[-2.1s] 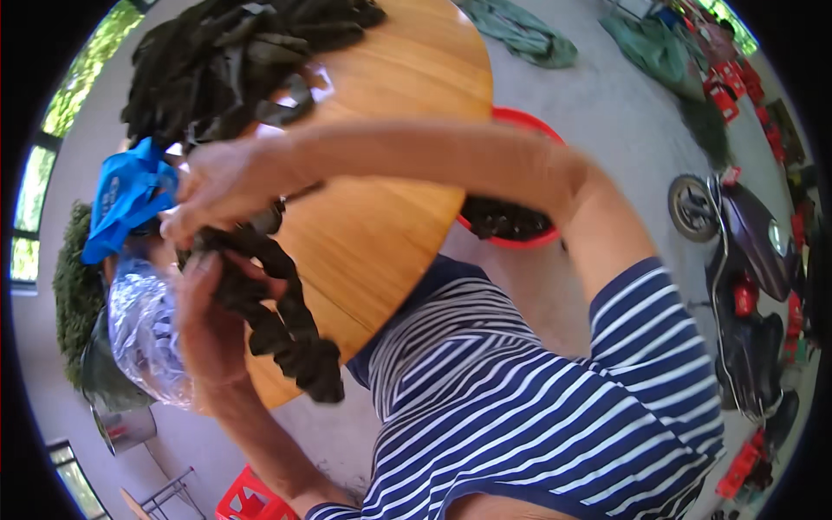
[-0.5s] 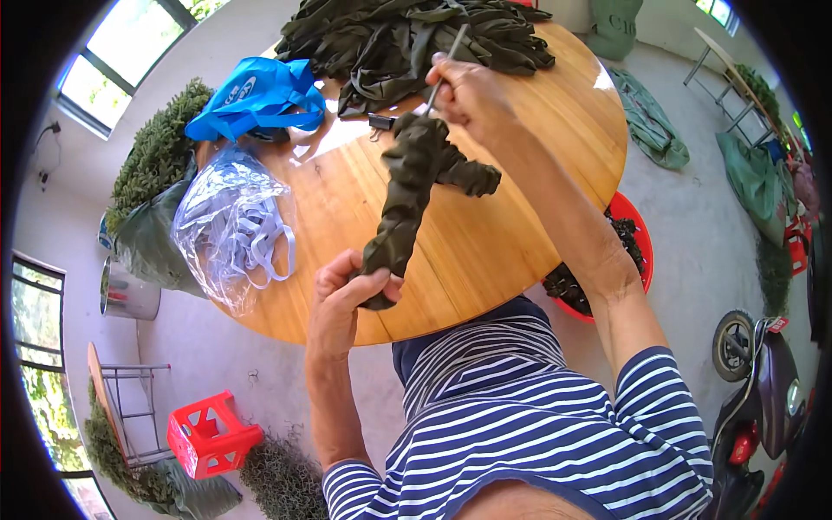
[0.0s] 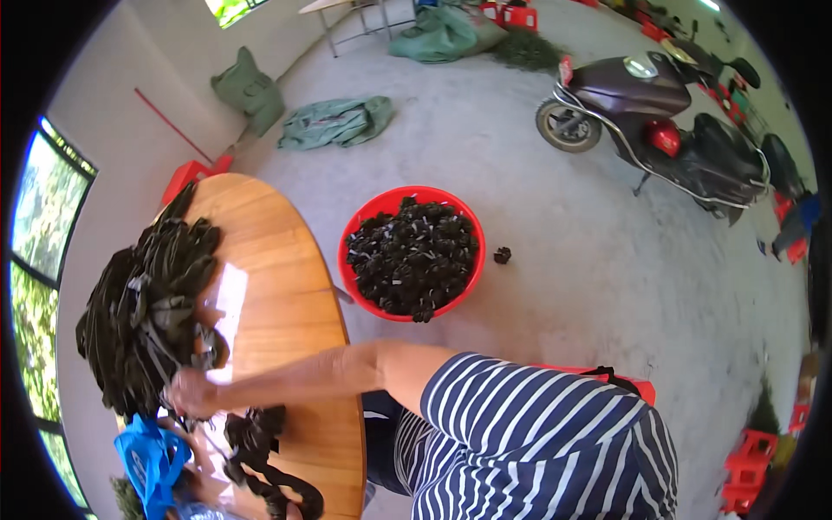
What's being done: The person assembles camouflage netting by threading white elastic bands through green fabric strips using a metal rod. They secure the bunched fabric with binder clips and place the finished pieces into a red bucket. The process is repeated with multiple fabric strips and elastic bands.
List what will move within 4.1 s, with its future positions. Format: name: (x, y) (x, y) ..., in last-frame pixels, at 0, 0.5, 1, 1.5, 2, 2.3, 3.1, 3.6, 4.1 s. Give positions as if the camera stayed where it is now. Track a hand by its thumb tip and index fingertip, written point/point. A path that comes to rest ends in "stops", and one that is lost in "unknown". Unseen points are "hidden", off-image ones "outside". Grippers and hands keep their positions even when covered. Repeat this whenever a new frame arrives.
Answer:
thin metal threading rod: (195, 419) (199, 369) (202, 462) (181, 457) (231, 499) (231, 499) (231, 499) (231, 499) (204, 452)
olive green fabric scrunchie: (254, 471) (306, 496) (300, 507) (312, 516) outside outside outside (314, 517) (302, 518)
olive green gathered fabric tube: (273, 489) (273, 464) (262, 491) (261, 488) (282, 487) (280, 471) (271, 428) (257, 464) (270, 493)
olive green gathered fabric tube: (264, 425) (264, 425) (264, 425) (264, 425) (264, 425) (310, 468) (302, 426) (244, 446) (244, 446)
white elastic band: (228, 437) (261, 460) (257, 498) (264, 492) (285, 500) (297, 487) (295, 470) (294, 476) (281, 489)
left hand: (289, 509)/(265, 496) (290, 486)/(284, 475) (263, 493)/(267, 485) (276, 500)/(284, 492) (282, 509)/(290, 501) (303, 513)/(310, 507) (311, 518)/(305, 500) (300, 499)/(299, 482) (274, 503)/(282, 492)
right hand: (168, 393)/(183, 411) (177, 347)/(195, 367) (238, 484)/(250, 477) (222, 480)/(241, 480) (300, 493)/(295, 486) (285, 449)/(283, 451) (274, 402)/(271, 405) (269, 449)/(252, 460) (258, 468)/(254, 470)

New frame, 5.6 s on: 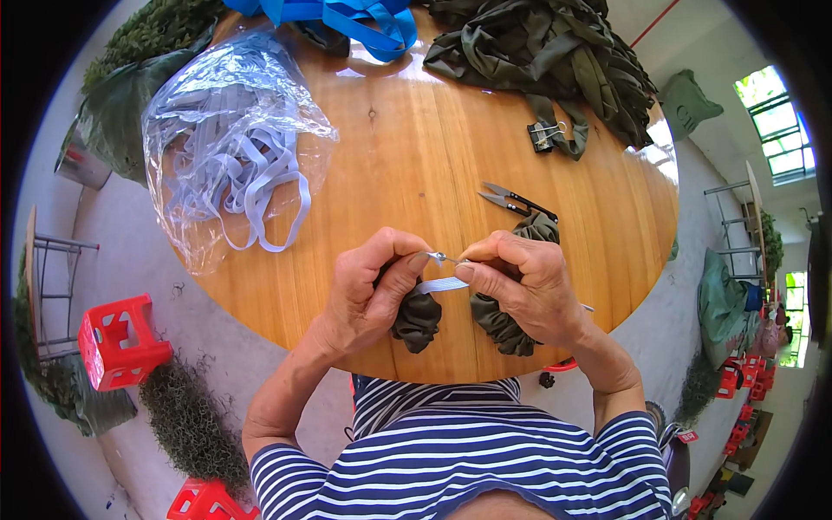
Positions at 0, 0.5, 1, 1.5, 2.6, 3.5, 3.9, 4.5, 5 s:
thin metal threading rod: (514, 279) (521, 285) (512, 290) (508, 286) (433, 132) (410, 106) stops
black thread snips: (517, 203) (517, 203) (517, 203) (517, 203) hidden (479, 365) (495, 302) (481, 289) (513, 342)
olive green fabric scrunchie: (415, 318) (421, 317) (400, 341) (430, 336) (416, 353) (420, 371) (436, 379) (447, 393) (432, 393)
olive green gathered fabric tube: (504, 322) (504, 322) (504, 322) (504, 322) (504, 322) (524, 258) (502, 230) (464, 216) (465, 219)
white elastic band: (442, 283) (445, 282) (440, 306) (446, 300) (468, 309) (459, 314) stops
left hand: (421, 257)/(423, 258) (424, 267)/(429, 258) (437, 261)/(437, 292) (445, 282)/(444, 282) (444, 286)/(445, 307) (418, 315)/(432, 329) (429, 347)/(439, 349) (450, 372)/(455, 370) (450, 372)/(446, 377)
right hand: (464, 271)/(465, 265) (462, 277)/(464, 265) (472, 272)/(476, 306) (460, 285)/(461, 287) (390, 159)/(400, 143) (526, 339)/(475, 358) (531, 295)/(483, 297) (458, 317)/(460, 324) (521, 334)/(505, 364)

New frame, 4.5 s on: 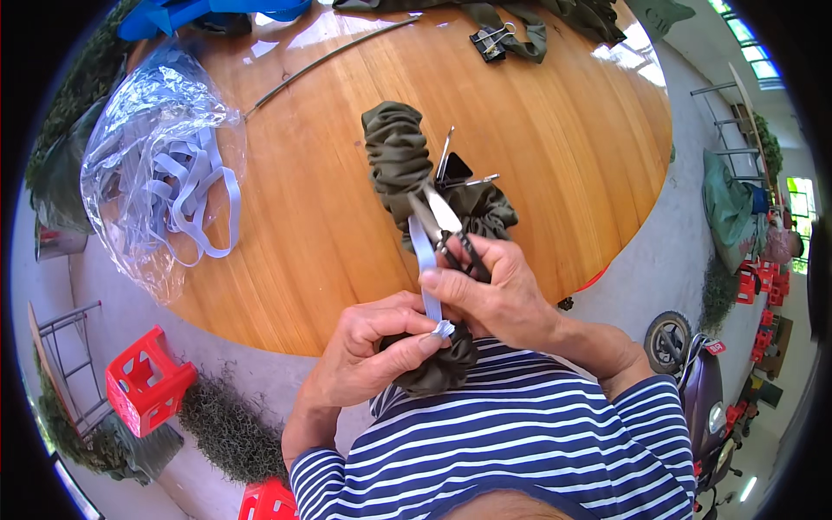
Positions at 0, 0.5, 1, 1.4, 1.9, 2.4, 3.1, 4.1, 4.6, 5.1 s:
black thread snips: (451, 234) (506, 287) (452, 300) (435, 285) (529, 132) stops
olive green fabric scrunchie: (435, 364) (421, 366) (418, 370) (407, 371) (417, 322) (427, 326) (443, 333) (440, 315) (461, 315) (457, 326)
olive green gathered fabric tube: (397, 156) (403, 158) (405, 167) (389, 174) (387, 159) stops
white elastic band: (426, 266) (428, 268) (432, 274) (415, 271) (418, 266) (421, 254) (427, 236) stops
left hand: (434, 340)/(441, 335) (435, 339)/(434, 344) (432, 346)/(428, 348) (418, 350)/(414, 350) (389, 317)/(382, 295) (352, 282)/(345, 251) (434, 309)/(441, 307) (434, 283)/(442, 280) (436, 281)/(437, 262) (444, 284)/(444, 264)
right hand: (428, 276)/(435, 281) (510, 279)/(501, 315) (450, 295)/(463, 328) (448, 285)/(473, 321) (464, 212)/(472, 198) (408, 286)/(405, 269) (450, 295)/(430, 274) (450, 271)/(441, 258) (466, 253)/(457, 263) (460, 275)/(459, 289)

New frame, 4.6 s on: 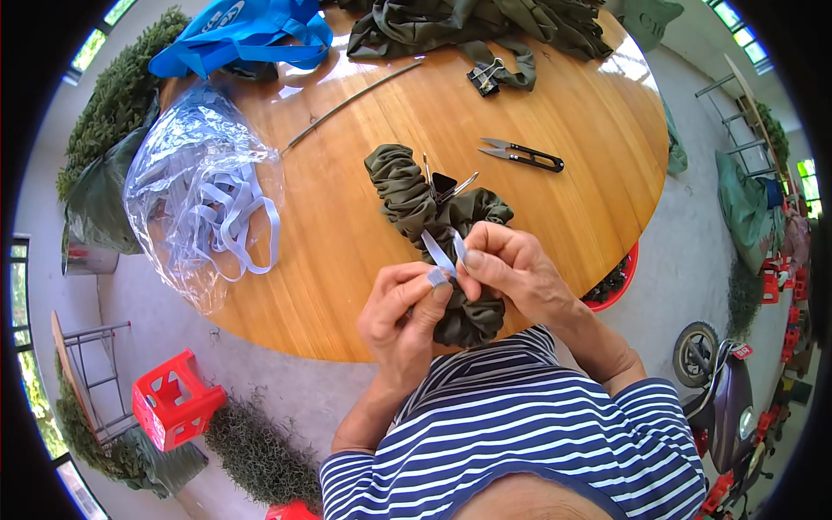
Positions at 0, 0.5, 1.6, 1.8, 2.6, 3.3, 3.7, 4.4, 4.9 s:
olive green fabric scrunchie: (468, 317) (466, 328) (461, 311) (461, 317) (435, 303) (658, 232) hidden hidden hidden
olive green gathered fabric tube: (402, 190) (402, 190) (402, 190) (402, 190) (402, 190) (402, 190) (402, 190) (382, 186) (419, 181)
olive green gathered fabric tube: (476, 212) (476, 212) (476, 212) (476, 212) (476, 212) (476, 212) (476, 212) (446, 211) (392, 245)
white elastic band: (435, 250) (435, 250) (435, 250) (435, 250) (435, 250) (435, 250) (435, 250) (363, 224) (352, 180)
large black binder clip: (443, 185) (443, 185) (443, 185) (443, 185) (443, 185) (443, 185) (443, 185) (443, 185) (427, 222)
left hand: (447, 290)/(446, 273) (454, 293)/(453, 275) (459, 307)/(453, 268) (461, 307)/(446, 261) (383, 274)/(381, 278) (467, 308)/(468, 307) (398, 293)/(394, 282) (366, 227)/(380, 242) (356, 167)/(364, 192)
right hand: (467, 262)/(462, 273) (464, 282)/(467, 296) (476, 299)/(490, 291) (466, 275)/(480, 275) (476, 307)/(497, 311) (671, 231)/(675, 234) (537, 255)/(542, 234) (445, 218)/(409, 141) (413, 209)/(403, 164)

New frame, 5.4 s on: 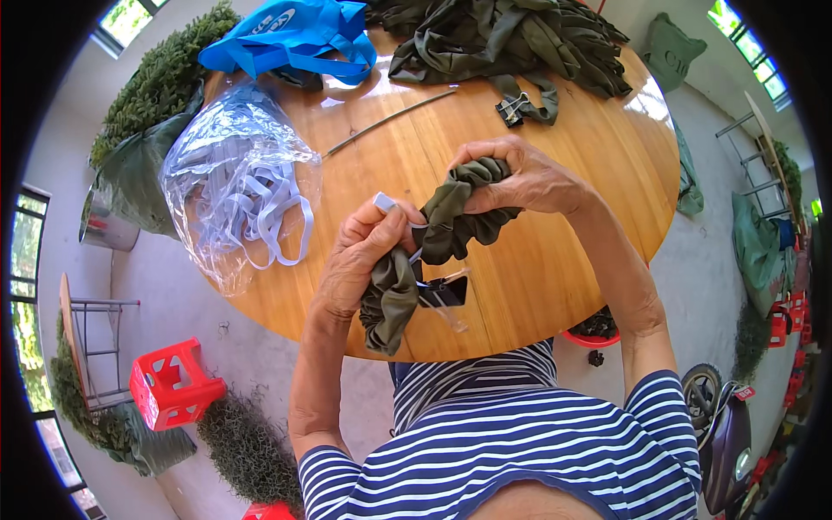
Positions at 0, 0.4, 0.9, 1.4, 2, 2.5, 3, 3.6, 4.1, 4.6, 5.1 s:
black thread snips: (541, 184) (541, 184) (541, 184) (541, 184) (541, 184) (541, 184) (544, 191) (548, 198) (566, 210) (484, 290) (467, 278)
olive green gathered fabric tube: (465, 201) (434, 256) (450, 239) (404, 316) (370, 315) (384, 313) (396, 307) (405, 296) (421, 295) (429, 325) (429, 332)
olive green gathered fabric tube: (390, 299) (427, 179) (496, 254) (485, 245) (535, 233) (472, 211) (463, 219) stops
white elastic band: (397, 212) (379, 193) (434, 228) (429, 259) (442, 269) (420, 250) (413, 246) (412, 240) (438, 236) (433, 268) (431, 273)
large black binder clip: (445, 291) (457, 213) (452, 232) (445, 254) (484, 252) (432, 241) (432, 247) (429, 243) (448, 242) (436, 266) (433, 268)
left hand: (398, 208)/(418, 220) (386, 193)/(407, 192) (428, 209)/(426, 197) (422, 261)/(426, 276) (389, 291)/(381, 306) (392, 266)/(392, 281) (389, 258)/(396, 271) (394, 253)/(401, 268) (422, 237)/(429, 252) (417, 289)/(425, 288) (414, 298)/(420, 291)
right hand: (460, 208)/(456, 189) (457, 183)/(481, 120) (472, 244)/(457, 217) (476, 261)/(459, 243) (522, 243)/(508, 229) (471, 224)/(450, 207) (514, 204)/(510, 168) (545, 196)/(558, 176) (577, 196)/(572, 214) (485, 269)/(498, 313) (467, 268)/(498, 304)

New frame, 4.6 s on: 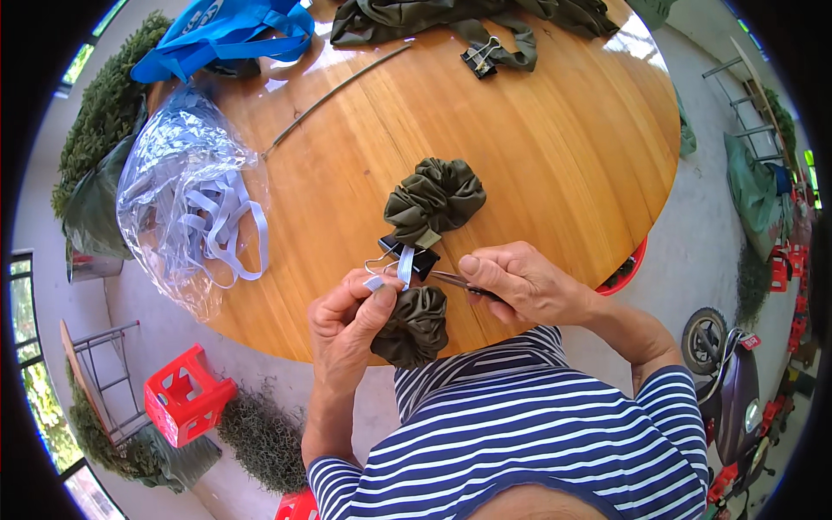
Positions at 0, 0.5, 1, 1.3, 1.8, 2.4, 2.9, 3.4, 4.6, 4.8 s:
black thread snips: (468, 285) (443, 276) (431, 278) (431, 279) (423, 282) (414, 290) (411, 295) (424, 297) (421, 307) (418, 306)
olive green gathered fabric tube: (412, 325) (413, 331) (412, 333) (412, 333) (407, 328) (426, 343) (423, 344) (410, 343) (414, 352) (420, 353)
white elastic band: (406, 265) (405, 268) (404, 274) (403, 274) (394, 273) (407, 293) (406, 294) (384, 306) (404, 301) (403, 302)
large black binder clip: (411, 256) (407, 258) (403, 260) (404, 259) (398, 261) (389, 270) (388, 268) (380, 276) stops
left hand: (391, 291)/(401, 286) (391, 299)/(396, 288) (387, 302)/(395, 293) (386, 300)/(395, 291) (376, 302)/(384, 289) (406, 322)/(408, 307) (399, 319)/(401, 309) (385, 315)/(388, 308) (401, 327)/(401, 316) (403, 326)/(407, 316)
right hand: (467, 258)/(488, 301) (445, 260)/(487, 292) (438, 267)/(480, 292) (436, 269)/(480, 294) (429, 267)/(471, 303) (412, 275)/(447, 305) (406, 283)/(440, 314) (401, 284)/(432, 317) (413, 283)/(458, 326) (412, 276)/(456, 327)

